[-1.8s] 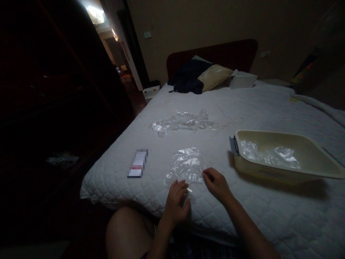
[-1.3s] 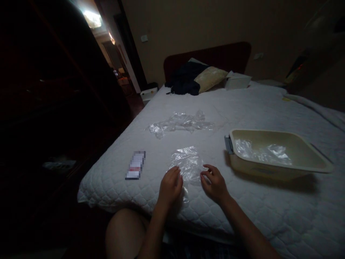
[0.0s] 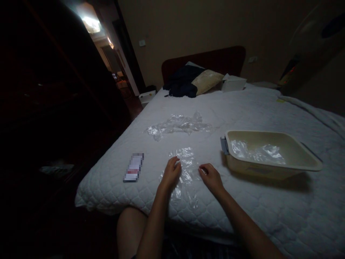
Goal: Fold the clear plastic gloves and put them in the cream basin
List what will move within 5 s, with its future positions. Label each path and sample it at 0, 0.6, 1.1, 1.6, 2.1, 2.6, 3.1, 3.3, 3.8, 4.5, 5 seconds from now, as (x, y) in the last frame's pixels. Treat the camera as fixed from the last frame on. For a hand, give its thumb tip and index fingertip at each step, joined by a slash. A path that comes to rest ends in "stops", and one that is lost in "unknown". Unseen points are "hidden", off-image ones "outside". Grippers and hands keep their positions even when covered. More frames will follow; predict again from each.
clear plastic glove: (185, 175) (184, 174) (189, 175) (192, 174) (192, 172) (192, 173) (193, 172) (194, 173) (191, 172) (187, 171) (187, 171)
left hand: (179, 164)/(180, 159) (167, 157)/(169, 156) (190, 171)/(194, 170) (194, 173)/(197, 169) (195, 174)/(198, 175) (193, 173)/(196, 172) (193, 174)/(196, 173) (193, 174)/(197, 172) (184, 167)/(187, 163) (156, 182)/(159, 179) (156, 183)/(160, 180)
right hand: (201, 169)/(200, 168) (203, 170)/(201, 169) (213, 169)/(211, 169) (215, 172)/(216, 166) (213, 174)/(212, 167) (208, 175)/(207, 171) (210, 176)/(210, 177) (211, 178)/(212, 176) (212, 182)/(216, 180) (182, 185)/(182, 183) (168, 188)/(167, 189)

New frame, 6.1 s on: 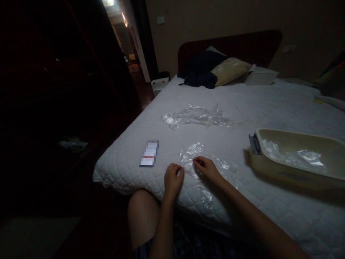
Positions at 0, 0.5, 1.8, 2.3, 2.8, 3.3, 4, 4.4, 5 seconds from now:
clear plastic glove: (206, 173) (206, 173) (207, 166) (209, 166) (214, 168) (215, 169) (211, 166) (207, 172) (209, 173)
left hand: (182, 169)/(183, 170) (183, 168)/(182, 170) (233, 170)/(231, 169) (237, 168)/(235, 168) (217, 160)/(217, 165) (211, 163)/(212, 163) (216, 165)/(216, 166) (184, 169)/(183, 171) unknown
right hand: (195, 162)/(193, 163) (193, 159)/(193, 160) (242, 159)/(238, 157) (243, 159)/(238, 157) (240, 160)/(236, 158) (225, 156)/(223, 157) (231, 158)/(227, 158) (225, 162)/(226, 162) (227, 164)/(231, 165)

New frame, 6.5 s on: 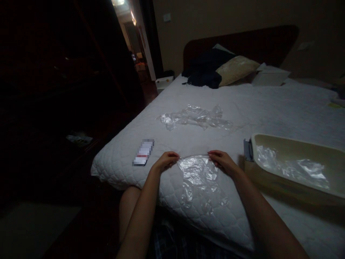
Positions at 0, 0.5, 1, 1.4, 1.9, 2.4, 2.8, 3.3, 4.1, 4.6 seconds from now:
left hand: (180, 159)/(179, 158) (180, 159)/(179, 158) (178, 159)/(180, 158) (176, 156)/(177, 152) (178, 163)/(178, 168) (183, 168)/(181, 168) (184, 166)/(183, 164) (182, 166)/(182, 162) (182, 166)/(183, 162) (173, 159)/(177, 162)
right hand: (210, 155)/(208, 154) (209, 156)/(209, 156) (210, 157)/(209, 156) (211, 155)/(209, 156) (216, 163)/(216, 170) (211, 167)/(212, 167) (213, 164)/(213, 163) (215, 166)/(214, 158) (214, 167)/(214, 167) (213, 168)/(213, 169)

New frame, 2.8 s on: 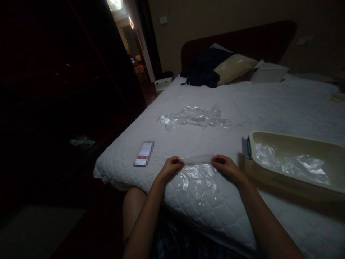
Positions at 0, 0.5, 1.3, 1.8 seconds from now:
left hand: (184, 165)/(182, 164) (181, 166)/(182, 162) (182, 166)/(182, 162) (172, 160)/(177, 162)

